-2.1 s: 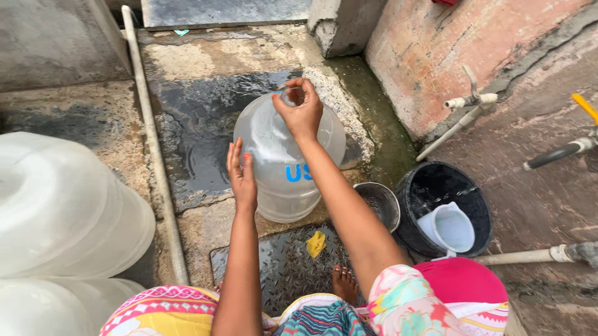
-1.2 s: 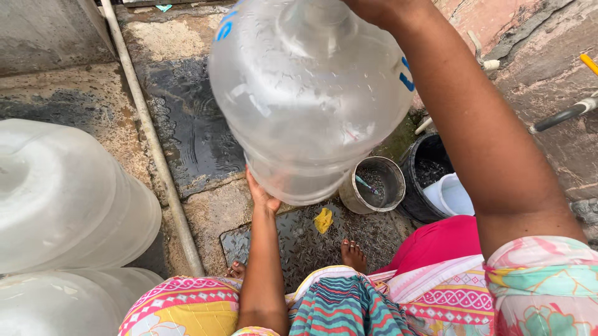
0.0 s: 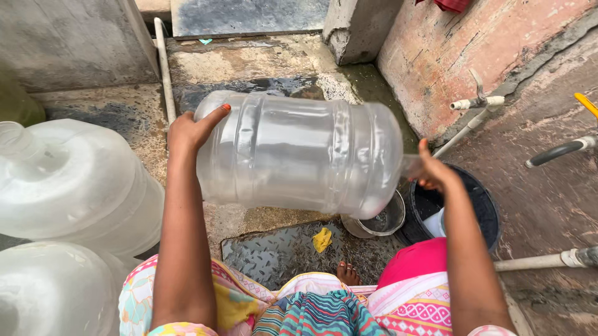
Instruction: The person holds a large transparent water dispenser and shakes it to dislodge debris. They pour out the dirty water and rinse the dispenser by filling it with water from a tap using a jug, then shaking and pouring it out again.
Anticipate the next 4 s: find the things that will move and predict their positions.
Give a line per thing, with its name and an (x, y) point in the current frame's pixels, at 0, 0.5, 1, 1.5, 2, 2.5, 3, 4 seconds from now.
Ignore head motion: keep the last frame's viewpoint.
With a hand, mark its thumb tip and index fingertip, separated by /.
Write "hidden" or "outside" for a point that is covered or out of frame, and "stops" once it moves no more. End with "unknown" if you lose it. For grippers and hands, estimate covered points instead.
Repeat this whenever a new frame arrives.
large clear water jug with blue lettering: (299, 155) (285, 81) (284, 179) (294, 105) (282, 175) (303, 98) (279, 161) (275, 132)
left hand: (225, 115)/(196, 124) (164, 100)/(155, 71) (230, 135)/(197, 144) (176, 106)/(183, 97) (218, 132)/(191, 150) (229, 126)/(190, 87) (211, 126)/(181, 133) (132, 99)/(158, 113)
right hand: (425, 141)/(411, 173) (428, 129)/(418, 119) (377, 165)/(369, 188) (416, 135)/(396, 132) (381, 156)/(375, 165) (415, 133)/(400, 129) (382, 155)/(374, 162) (394, 137)/(383, 143)

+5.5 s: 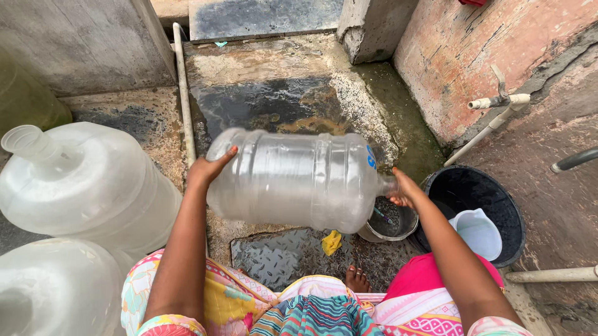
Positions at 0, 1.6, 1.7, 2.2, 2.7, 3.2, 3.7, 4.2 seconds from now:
large clear water jug with blue lettering: (293, 181) (389, 72) (406, 80) (434, 69) (552, 86) (456, 77) (420, 41) (359, 4)
left hand: (234, 149)/(206, 162) (421, 68)/outside (425, 112)/(446, 3) (303, 148)/(317, 157) (409, 173)/(397, 158) (400, 166)/(390, 156) (350, 150)/(340, 146) (326, 149)/(317, 147)
right hand: (394, 168)/(384, 187) (345, 154)/(331, 151) (346, 162)/(333, 158) (358, 144)/(345, 138) (403, 160)/(393, 152) (393, 174)/(382, 173) (366, 129)/(355, 124) (358, 116)/(347, 113)

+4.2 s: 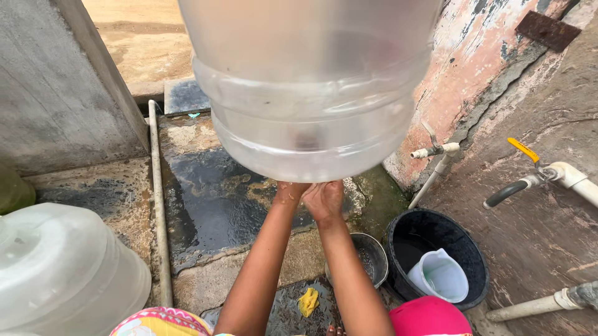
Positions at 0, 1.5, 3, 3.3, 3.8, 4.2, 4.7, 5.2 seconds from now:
large clear water jug with blue lettering: (313, 79) (319, 89) (166, 109) (167, 115) (168, 122) (159, 123) (146, 125) hidden
left hand: (301, 201)/(294, 200) (259, 178)/(281, 176) (146, 182)/(167, 128) (172, 155)/(224, 131) (107, 161)/(154, 135) (128, 163)/(192, 130) (107, 165)/(142, 139) (164, 168)/(201, 133)

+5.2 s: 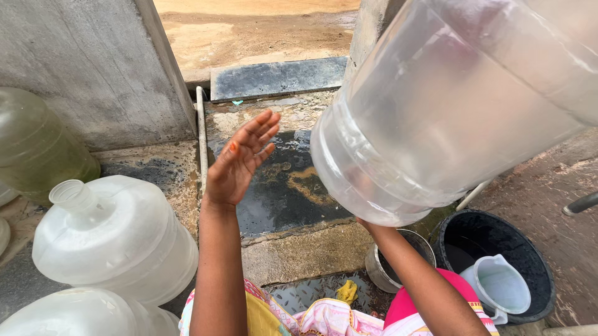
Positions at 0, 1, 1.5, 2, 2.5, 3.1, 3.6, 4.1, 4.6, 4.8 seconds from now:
large clear water jug with blue lettering: hidden hidden (239, 83) (355, 81) (309, 92) (307, 103) (430, 100) (249, 87) (422, 106) (306, 107)
left hand: (237, 143)/(266, 113) (217, 126)/(260, 116) (194, 138)/(218, 121) (208, 128)/(219, 117) (234, 134)/(246, 106) (226, 142)/(238, 125) (278, 152)/(309, 127) (211, 143)/(231, 119) (230, 135)/(262, 114) (200, 136)/(237, 114)

